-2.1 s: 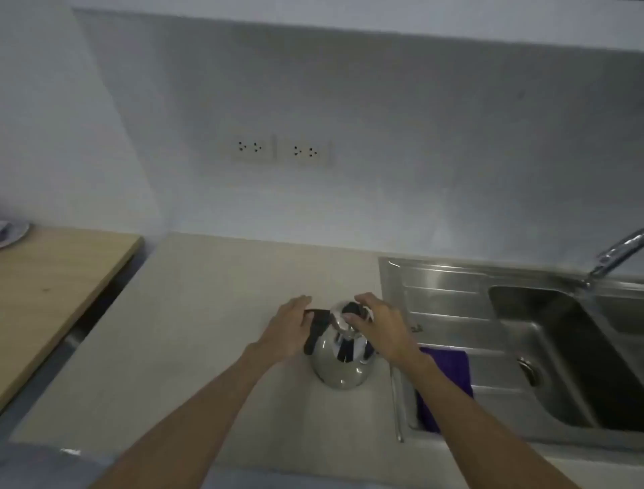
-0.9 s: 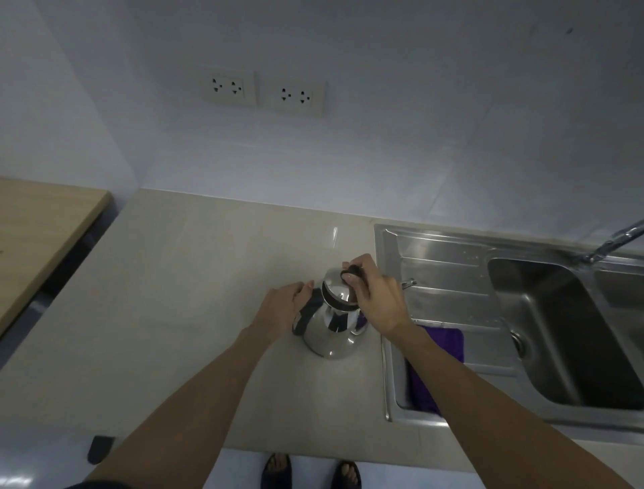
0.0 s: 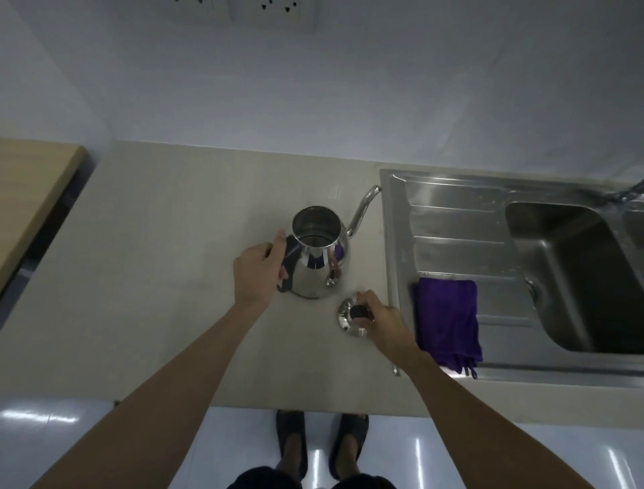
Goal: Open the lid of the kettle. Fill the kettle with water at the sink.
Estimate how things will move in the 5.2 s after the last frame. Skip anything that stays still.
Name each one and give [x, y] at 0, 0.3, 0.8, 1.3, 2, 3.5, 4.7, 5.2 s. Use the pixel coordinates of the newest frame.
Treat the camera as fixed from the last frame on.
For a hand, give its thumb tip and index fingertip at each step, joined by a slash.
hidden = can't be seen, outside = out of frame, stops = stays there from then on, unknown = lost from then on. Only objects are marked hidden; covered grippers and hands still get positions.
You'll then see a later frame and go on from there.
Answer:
steel gooseneck kettle: [315, 258] [315, 256] [430, 214] outside outside outside outside outside
left hand: [278, 232]/[283, 268] [282, 229]/[284, 270] [395, 178]/[385, 221] [614, 193]/[592, 237] [623, 173]/[629, 205] [608, 171]/[613, 200] stops
right hand: [353, 318]/[359, 305] [353, 309]/[363, 283] [480, 227]/[488, 215] outside [633, 194]/[641, 157] outside outside outside

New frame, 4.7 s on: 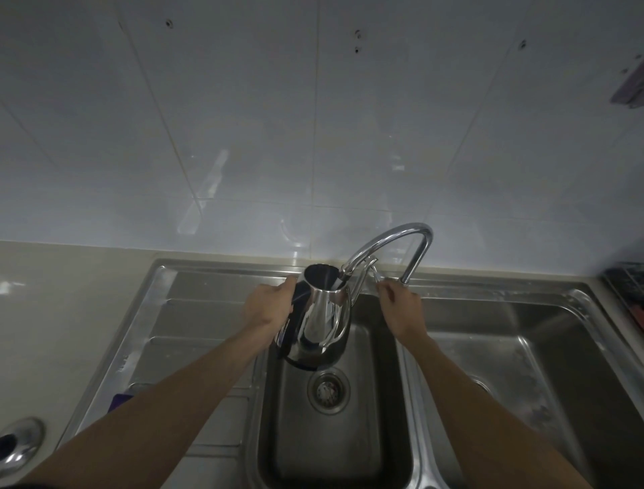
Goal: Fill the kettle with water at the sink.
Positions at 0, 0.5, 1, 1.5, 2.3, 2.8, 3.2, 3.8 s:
steel gooseneck kettle: [318, 319] [317, 321] [317, 325] [310, 323] [322, 317] [322, 315] [315, 312] [314, 331]
left hand: [291, 276]/[289, 306] [291, 276]/[290, 306] [297, 274]/[297, 304] [284, 281]/[282, 310] [300, 273]/[302, 303] [299, 273]/[305, 304] [288, 275]/[291, 306] [293, 285]/[294, 319]
right hand: [383, 287]/[378, 290] [383, 283]/[377, 291] [384, 283]/[379, 289] [379, 286]/[375, 293] [383, 288]/[377, 286] [367, 276]/[374, 256] [362, 282]/[373, 260] [391, 296]/[390, 277]

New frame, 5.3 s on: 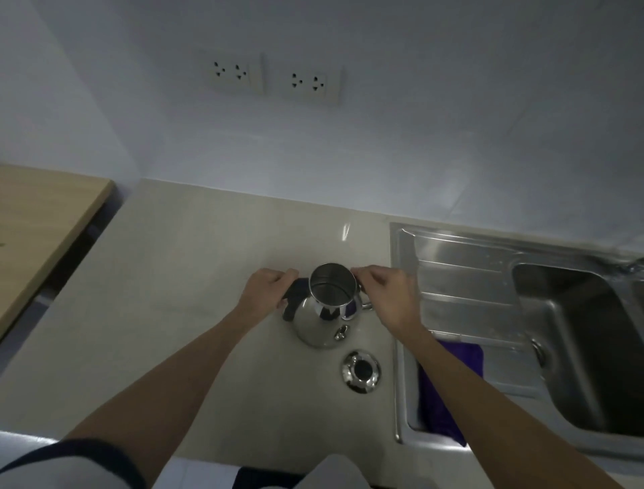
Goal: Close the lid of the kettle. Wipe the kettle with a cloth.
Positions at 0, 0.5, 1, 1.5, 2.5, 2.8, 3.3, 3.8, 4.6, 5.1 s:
steel kettle lid with black knob: [360, 371] [361, 371] [329, 295] [334, 281] stops
purple cloth: [452, 385] [452, 385] [452, 385] [452, 385] [453, 381] [446, 379] [406, 315] [339, 279] [347, 274] [351, 292]
left hand: [294, 271]/[286, 302] [283, 261]/[280, 283] [285, 270]/[293, 284] [315, 277]/[290, 287] [394, 385]/[396, 361] [399, 389]/[395, 372] [314, 346]/[319, 318] [279, 296]/[288, 280] [282, 294]/[290, 275] [284, 294]/[289, 276]
right hand: [357, 267]/[359, 286] [363, 385]/[359, 359] [340, 298]/[337, 286] [329, 280]/[338, 266] [434, 376]/[449, 351] [426, 378]/[447, 356] [403, 333]/[419, 291] [337, 291]/[348, 254] [322, 280]/[299, 271] [351, 276]/[334, 254]

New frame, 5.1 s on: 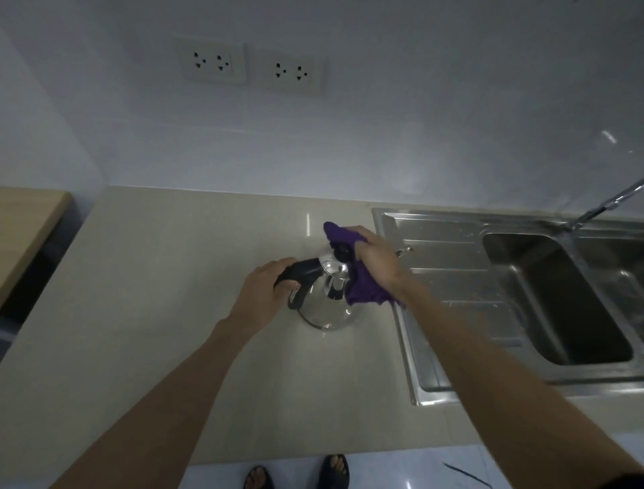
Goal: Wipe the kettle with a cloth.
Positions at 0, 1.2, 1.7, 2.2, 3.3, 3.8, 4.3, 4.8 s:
purple cloth: [360, 267] [345, 326] [348, 324] [357, 289] [356, 302] [370, 282] [357, 314] [350, 317]
left hand: [294, 279]/[295, 261] [346, 252]/[342, 249] [347, 250]/[342, 247] [349, 249]/[347, 247] [347, 246]/[345, 246] [345, 244]/[338, 244] stops
right hand: [360, 251]/[340, 233] [339, 368]/[326, 325] [350, 346]/[325, 324] [353, 315]/[351, 281] [331, 316]/[366, 282] [347, 290]/[371, 262] [350, 324]/[368, 288] [332, 330]/[365, 306]

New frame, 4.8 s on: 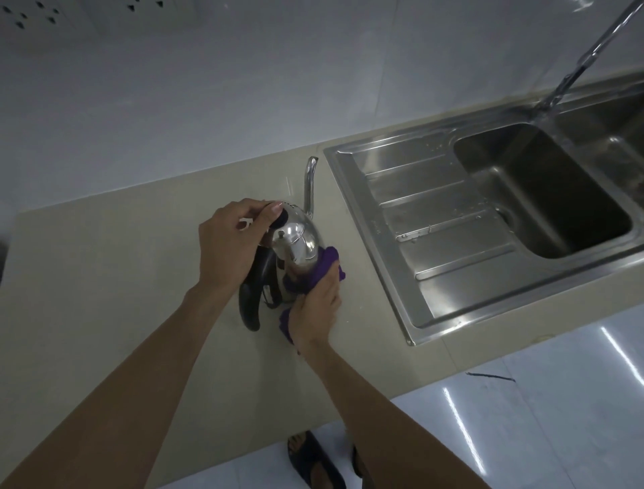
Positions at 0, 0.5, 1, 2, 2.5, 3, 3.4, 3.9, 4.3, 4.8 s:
steel gooseneck kettle: [290, 256] [289, 261] [281, 272] [294, 278] [291, 277] stops
purple cloth: [316, 280] [335, 265] [315, 241] [335, 296] [309, 326] [318, 268] [327, 261] [374, 207] [370, 238] [335, 270]
left hand: [275, 204]/[273, 205] [291, 222]/[274, 215] [286, 245]/[284, 226] [287, 244]/[283, 228] [287, 246]/[281, 227] [284, 245]/[282, 223] [290, 243]/[282, 222] stops
right hand: [303, 298]/[332, 262] [328, 280]/[348, 237] [318, 268]/[323, 220] [343, 297]/[337, 272] [300, 342]/[323, 310] [323, 285]/[328, 244] [337, 266]/[321, 227] [366, 239]/[339, 223] [364, 282]/[335, 258] [340, 263]/[355, 229]

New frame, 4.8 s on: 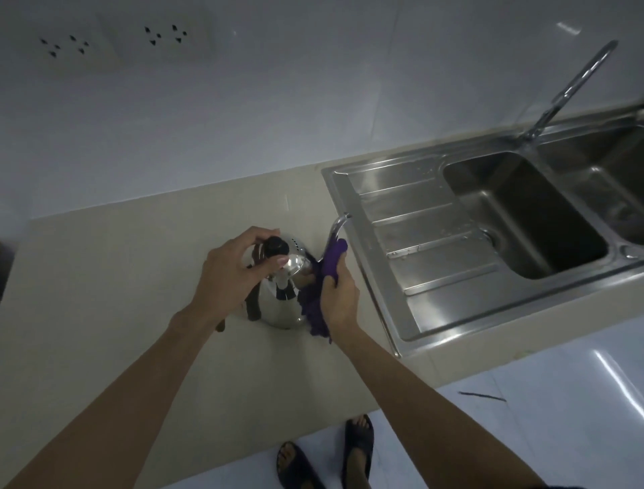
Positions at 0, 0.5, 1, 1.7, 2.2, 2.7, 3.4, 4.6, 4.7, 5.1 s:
purple cloth: [327, 282] [326, 292] [314, 280] [315, 276] [315, 281] [349, 313] [327, 291] [314, 289] [323, 313] [312, 305]
left hand: [286, 259]/[280, 240] [286, 259]/[282, 238] [276, 263]/[284, 234] [275, 276]/[273, 235] [274, 277]/[271, 236] [272, 277]/[269, 236] [281, 283]/[279, 244] [273, 268]/[274, 241] [285, 271]/[274, 244] [272, 286]/[270, 248]
right hand: [332, 276]/[347, 245] [331, 274]/[333, 257] [317, 266]/[307, 241] [324, 272]/[300, 241] [325, 295]/[311, 265] [349, 356]/[328, 333] [339, 290]/[339, 254] [320, 301]/[315, 261] [330, 310]/[330, 274] [320, 305]/[320, 273]

